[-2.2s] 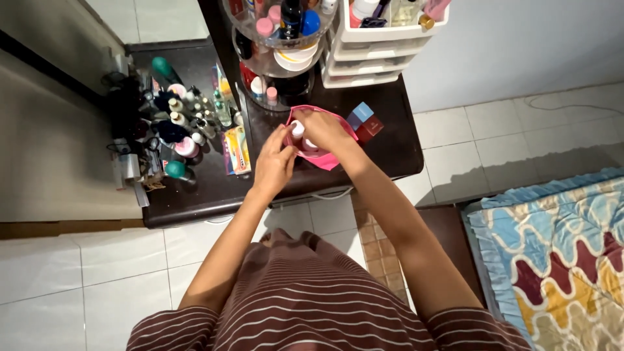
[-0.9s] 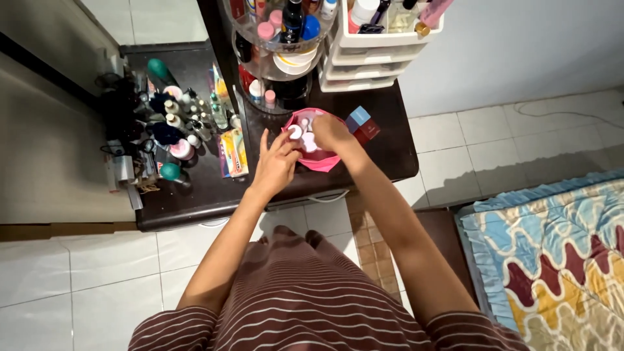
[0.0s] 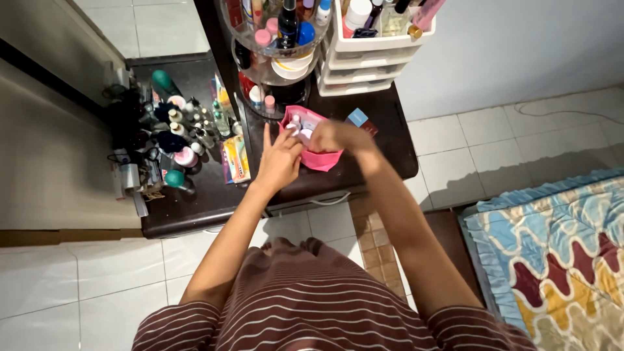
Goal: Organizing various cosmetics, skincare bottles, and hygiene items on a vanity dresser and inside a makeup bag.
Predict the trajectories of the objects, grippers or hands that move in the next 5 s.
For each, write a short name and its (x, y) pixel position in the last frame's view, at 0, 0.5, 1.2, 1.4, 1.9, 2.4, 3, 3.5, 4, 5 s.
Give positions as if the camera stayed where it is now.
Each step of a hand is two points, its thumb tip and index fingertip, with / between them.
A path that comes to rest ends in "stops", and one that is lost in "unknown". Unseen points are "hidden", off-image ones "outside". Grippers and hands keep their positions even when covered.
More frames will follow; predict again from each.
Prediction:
dark red box: (369, 128) (364, 128) (310, 152) (312, 152) (317, 152) (325, 142) stops
light blue box: (357, 118) (357, 118) (357, 118) (357, 118) (357, 118) (341, 119) (335, 117) (318, 154) (319, 157) (329, 150)
left hand: (297, 156)/(301, 150) (310, 173)/(317, 170) (309, 170)/(319, 162) (308, 170)/(319, 162) (308, 174)/(319, 165) (305, 176)/(314, 165) (308, 169)/(313, 162) (306, 169)/(310, 166) (290, 149)/(295, 140) (293, 149)/(297, 134)
right hand: (320, 147)/(315, 147) (363, 129)/(372, 114) (318, 148)/(315, 135) (311, 143)/(314, 142) (316, 128)/(317, 126) (338, 121)/(345, 98) (350, 112)/(345, 94) (326, 151)/(318, 141) (316, 155)/(316, 146) (342, 152)/(340, 139)

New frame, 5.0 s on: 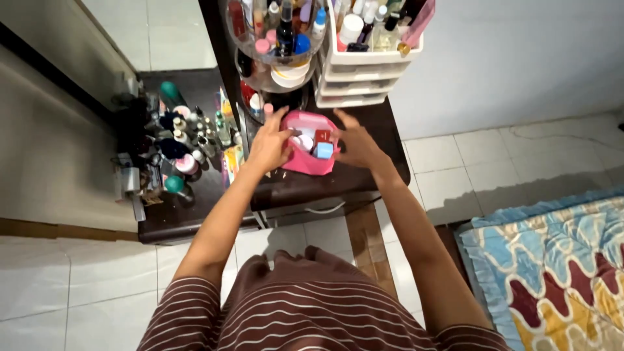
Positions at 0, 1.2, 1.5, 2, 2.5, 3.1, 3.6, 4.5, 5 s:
pink makeup bag: (309, 143) (307, 146) (294, 148) (209, 168) (182, 193) (214, 186) (221, 179) (223, 165) (222, 177)
left hand: (289, 148)/(294, 134) (290, 145)/(290, 141) (280, 142)/(279, 137) (178, 164)/(176, 158) (132, 187)/(127, 174) (197, 198)/(185, 186) (199, 174)/(192, 164) (210, 166)/(203, 149) (168, 201)/(156, 192)
right hand: (337, 153)/(335, 140) (314, 151)/(313, 136) (307, 139)/(309, 135) (200, 157)/(196, 151) (154, 178)/(155, 175) (203, 169)/(206, 170) (211, 161)/(218, 158) (207, 147)/(206, 138) (175, 182)/(166, 179)

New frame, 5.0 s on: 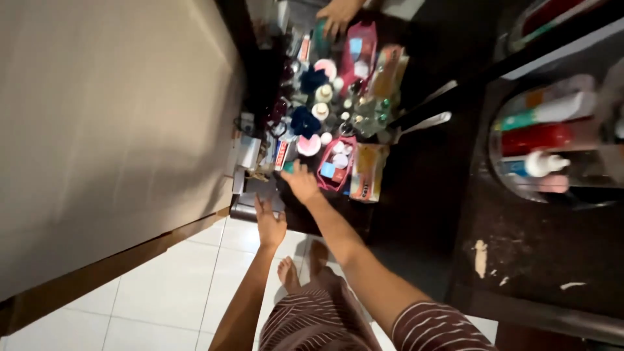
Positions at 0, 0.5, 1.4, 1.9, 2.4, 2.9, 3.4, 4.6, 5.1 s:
teal-capped bottle: (290, 168) (301, 170) (299, 190) stops
navy blue scrunchie: (305, 121) (305, 121) (305, 121) (298, 134) (238, 185) (237, 198) (238, 189) hidden hidden
dark purple scrunchie: (279, 109) (279, 109) (279, 109) (279, 109) (279, 109) (276, 126) (260, 134) (245, 190) (263, 197)
left hand: (283, 212)/(271, 193) (287, 220)/(276, 199) (284, 247)/(275, 233) (265, 226)/(255, 210) (238, 187)/(236, 180) (235, 200)/(231, 194) (234, 191)/(233, 185) (252, 202)/(239, 188) (253, 217)/(255, 203)
right hand: (293, 180)/(283, 172) (302, 177)/(295, 172) (305, 188)/(303, 178) (299, 166)/(298, 155) (259, 181)/(249, 183) (273, 150)/(262, 132) (261, 161)/(250, 149) (250, 177)/(243, 171) (251, 266)/(246, 255)

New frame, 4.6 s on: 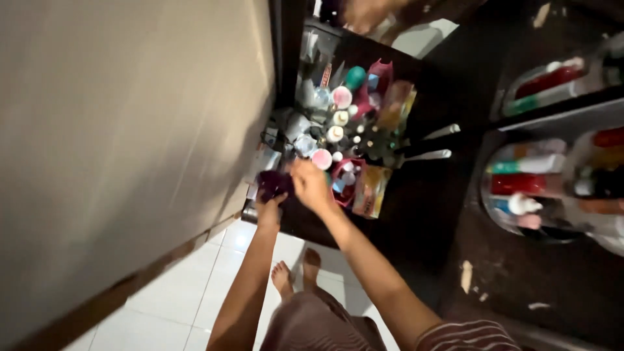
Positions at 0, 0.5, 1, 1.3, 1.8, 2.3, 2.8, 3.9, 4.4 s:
dark purple scrunchie: (275, 183) (306, 209) (314, 259) (318, 268) (325, 269) (342, 162) (320, 167) (328, 165) (328, 165)
left hand: (286, 194)/(275, 181) (303, 204)/(303, 194) (306, 238)/(303, 234) (312, 240)/(311, 235) (305, 264)/(313, 247) (309, 212)/(297, 200) (297, 217)/(290, 207) (294, 205)/(303, 211) (294, 207)/(296, 205)
right hand: (296, 172)/(291, 166) (308, 241)/(309, 232) (321, 284)/(314, 272) (326, 292)/(324, 278) (335, 265)/(331, 241) (344, 163)/(344, 147) (330, 166)/(325, 153) (292, 210)/(296, 201) (308, 182)/(307, 183)

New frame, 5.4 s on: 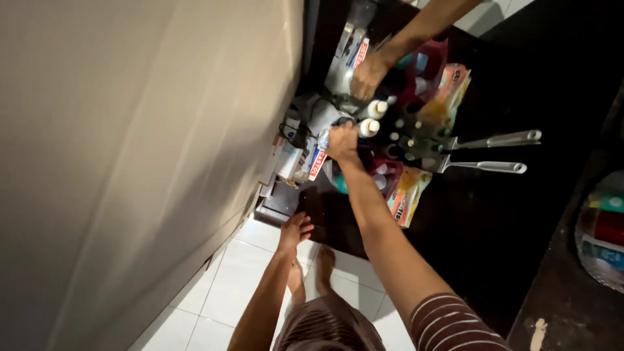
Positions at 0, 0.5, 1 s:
clear plastic wrapper: (327, 136) (325, 124) (321, 122)
right hand: (325, 150)/(336, 136) (329, 122)/(332, 123) (305, 143)/(306, 135)

